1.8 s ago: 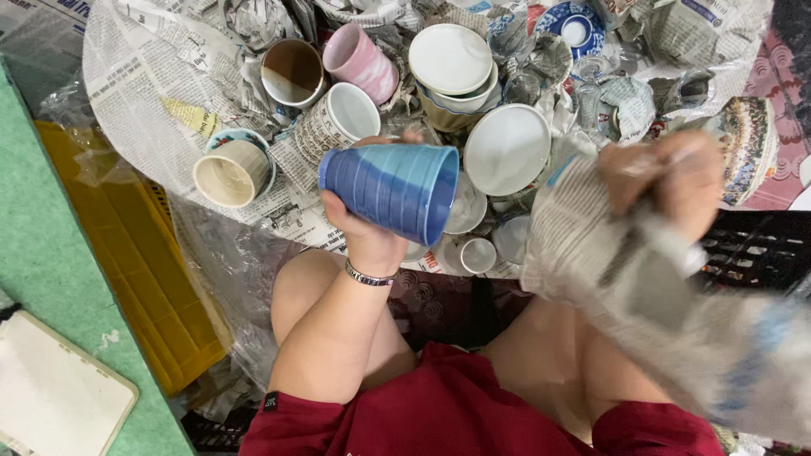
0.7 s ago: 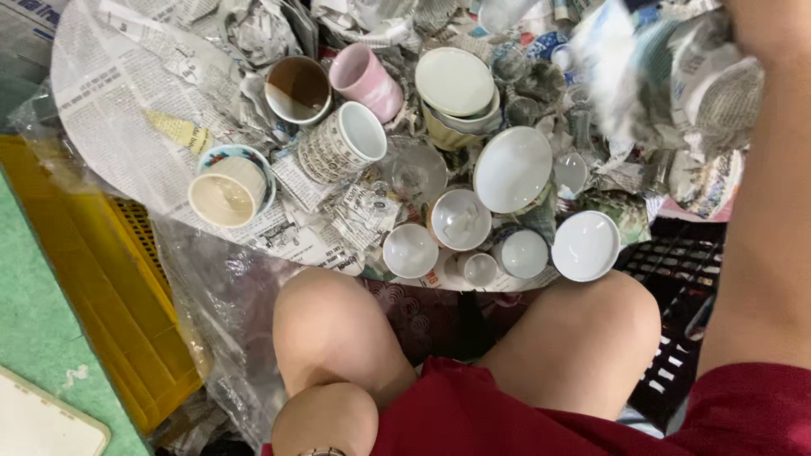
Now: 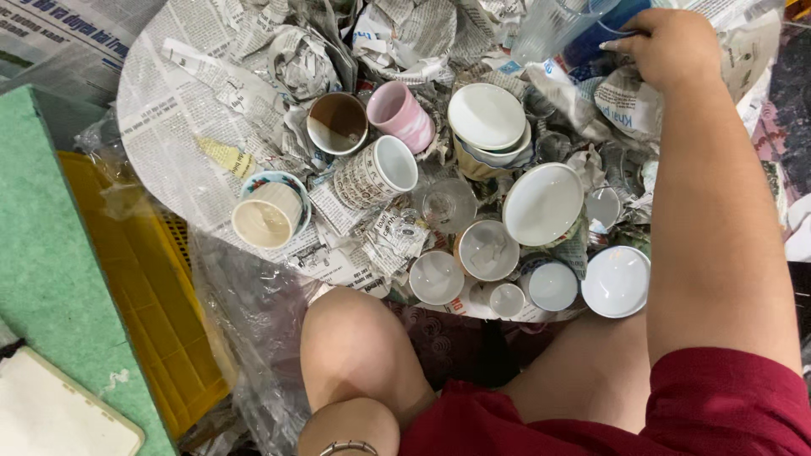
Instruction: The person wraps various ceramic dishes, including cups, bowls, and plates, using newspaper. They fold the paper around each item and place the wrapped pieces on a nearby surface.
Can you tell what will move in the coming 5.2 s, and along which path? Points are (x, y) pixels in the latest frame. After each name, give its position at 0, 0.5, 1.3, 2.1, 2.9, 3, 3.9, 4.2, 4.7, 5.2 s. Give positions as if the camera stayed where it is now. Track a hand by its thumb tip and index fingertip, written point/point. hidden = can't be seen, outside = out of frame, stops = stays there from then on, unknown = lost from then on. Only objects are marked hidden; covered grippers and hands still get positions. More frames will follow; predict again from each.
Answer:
two-tone blue ribbed cup: (602, 30) (602, 41) (604, 73) hidden hidden hidden hidden hidden hidden hidden
newspaper sheet with blue headline: (608, 104) (594, 136) (562, 208) (540, 238) (539, 249) (556, 256) (552, 305) (570, 261) (582, 257) (587, 247)
left hand: (426, 276)/(392, 213) (448, 271)/(413, 209) (461, 222)/(447, 187) (464, 228)/(465, 206) (472, 249)/(471, 225) (474, 251)/(472, 226) (465, 248)/(466, 218) (478, 258)/(483, 222) (461, 236)/(463, 226) (469, 244)/(463, 182)

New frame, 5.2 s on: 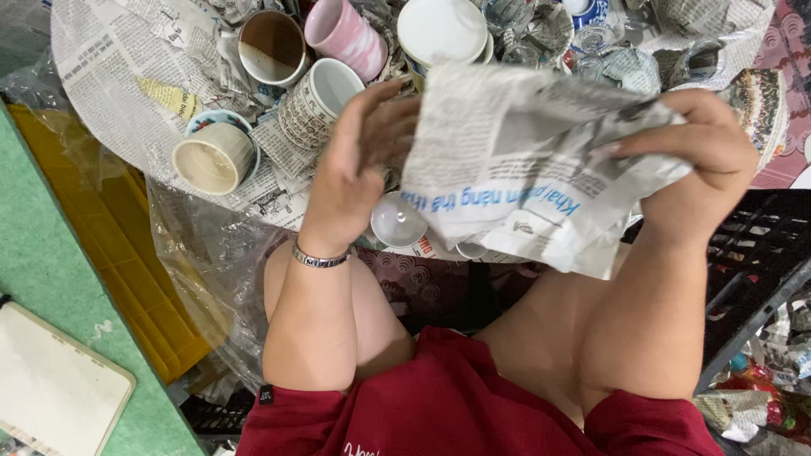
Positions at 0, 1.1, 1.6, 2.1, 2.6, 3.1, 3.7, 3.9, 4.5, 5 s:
newspaper sheet with blue headline: (532, 165) (480, 231) (504, 120) (499, 152) (474, 185) (450, 134) (485, 146) (498, 149) (484, 222) (485, 226)
left hand: (407, 169)/(403, 98) (432, 209)/(432, 166) (446, 194)/(424, 109) (441, 193)/(436, 186) (405, 155)/(426, 126) (406, 155)/(366, 90) (440, 185)/(412, 99) (442, 190)/(409, 84) (475, 187)/(443, 193) (478, 199)/(452, 198)
right hand: (630, 138)/(629, 137) (543, 247)/(520, 172) (549, 143)/(541, 146) (543, 171)/(539, 155) (577, 199)/(525, 180) (605, 154)/(637, 43) (564, 150)/(555, 120) (565, 138)/(563, 121) (511, 192)/(523, 145) (497, 185)/(502, 162)

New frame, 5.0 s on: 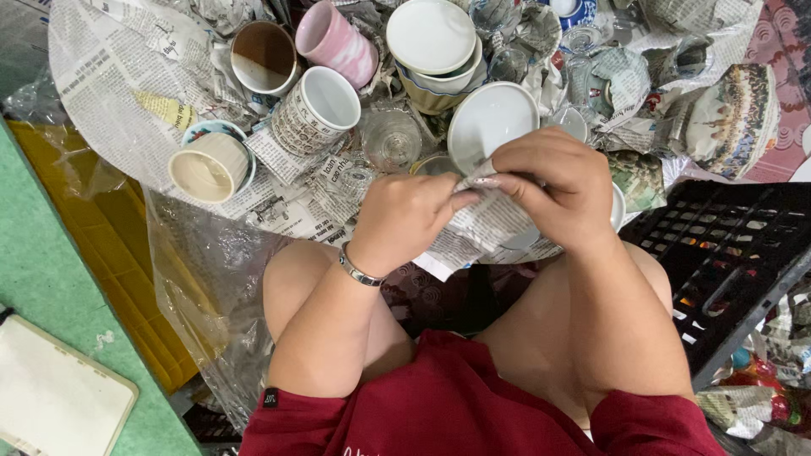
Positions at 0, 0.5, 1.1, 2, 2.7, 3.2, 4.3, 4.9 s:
newspaper sheet with blue headline: (479, 225) (495, 227) (493, 205) (491, 197) (483, 184) (487, 186) (470, 190) (465, 195)
left hand: (471, 198)/(446, 198) (479, 223)/(437, 219) (466, 226)/(429, 222) (446, 190)/(454, 174) (446, 184)/(457, 154) (440, 186)/(458, 161) (454, 179)/(432, 137) (448, 186)/(434, 158)
right hand: (489, 184)/(494, 162) (544, 165)/(526, 151) (534, 176)/(534, 168) (512, 181)/(508, 158) (535, 186)/(499, 177) (500, 199)/(499, 141) (485, 189)/(487, 169) (504, 183)/(506, 170)

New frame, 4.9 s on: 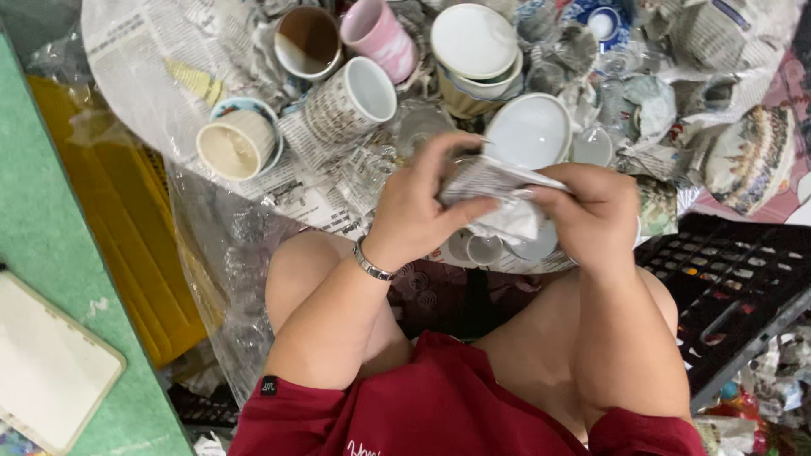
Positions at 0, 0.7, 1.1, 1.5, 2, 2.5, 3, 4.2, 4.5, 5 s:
newspaper sheet with blue headline: (501, 196) (265, 95) (314, 119) (337, 125) (328, 134) stops
white mug with brown pattern: (350, 100) (350, 100) (360, 94) (364, 84) (312, 123) (308, 120) (300, 124) (304, 83) stops
left hand: (484, 186)/(471, 159) (265, 124)/(294, 118) (304, 133)/(327, 129) (326, 134)/(338, 144) (331, 127)/(358, 144) (302, 160)/(308, 185) (236, 140)/(274, 159) (499, 161)/(485, 162) (493, 160)/(481, 162) (493, 166)/(480, 168)
right hand: (529, 192)/(533, 180) (444, 179)/(447, 149) (373, 126)/(386, 101) (395, 108)/(412, 99) (332, 138)/(339, 128) (321, 149)/(319, 137) (333, 153)/(320, 108) (655, 92)/(683, 55) (650, 117)/(682, 53) (620, 145)/(611, 92)

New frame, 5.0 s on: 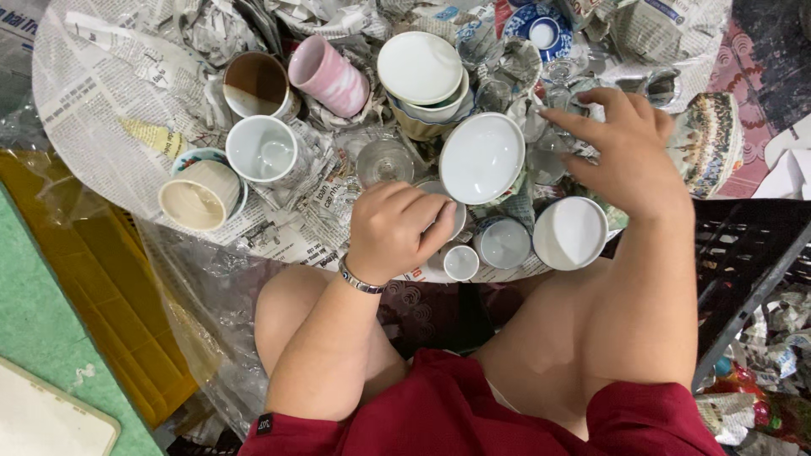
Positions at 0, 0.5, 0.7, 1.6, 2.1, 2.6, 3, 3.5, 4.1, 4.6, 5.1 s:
small clear glass: (563, 73) (575, 80) (600, 62) (586, 61) stops
newspaper-wrapped stack of dishes: (705, 142) (705, 142) (705, 142) (705, 142) (705, 142) (674, 131) (717, 119) (586, 158) (500, 172) (463, 174) (462, 188)
left hand: (450, 205)/(438, 209) (449, 206)/(438, 209) (437, 196)/(428, 201) (425, 194)/(416, 198) (432, 202)/(420, 205) (433, 200)/(424, 205) (426, 195)/(419, 197) (447, 224)/(445, 183) (428, 220)/(441, 155) (414, 194)/(396, 134) (396, 185)/(375, 168)
right hand: (570, 161)/(552, 115) (604, 103)/(596, 73) (622, 67)/(626, 49) (566, 140)/(596, 75) (618, 130)/(656, 65) (636, 147)/(725, 82) (670, 142)/(791, 87) (682, 164)/(596, 98) (570, 151)/(501, 132) (524, 148)/(492, 140) (513, 147)/(494, 150)

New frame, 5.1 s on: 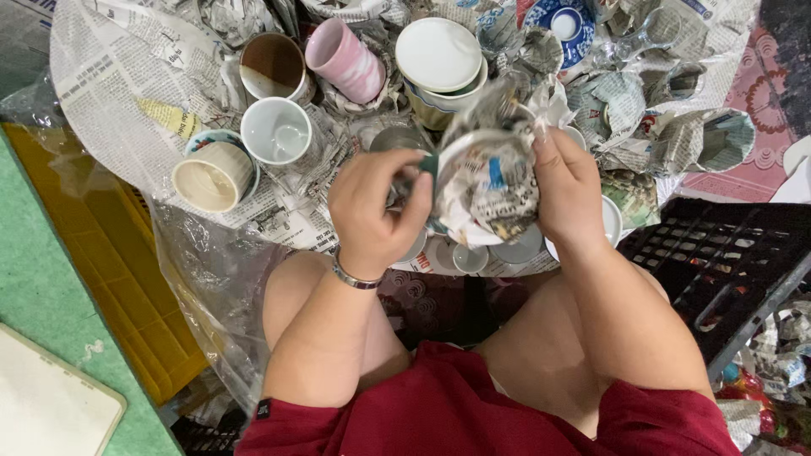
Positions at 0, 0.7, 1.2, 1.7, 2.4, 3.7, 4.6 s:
newspaper-wrapped stack of dishes: (488, 177) (496, 192) (502, 179) (567, 117) (613, 97) (591, 111) (480, 211)
small white dish with red and blue motif: (454, 158) (450, 218) (447, 204) (473, 168) (426, 227) (444, 209) hidden
left hand: (423, 171)/(403, 152) (449, 181)/(418, 202) (439, 174)/(441, 145) (425, 171)/(431, 144) (393, 211)/(426, 138) (415, 170)/(393, 123) (434, 191)/(432, 196)
right hand: (542, 137)/(522, 140) (549, 148)/(536, 154) (556, 139)/(540, 136) (626, 96)/(595, 82) (679, 75)/(658, 45) (677, 83)/(641, 68) (498, 190)/(517, 170)

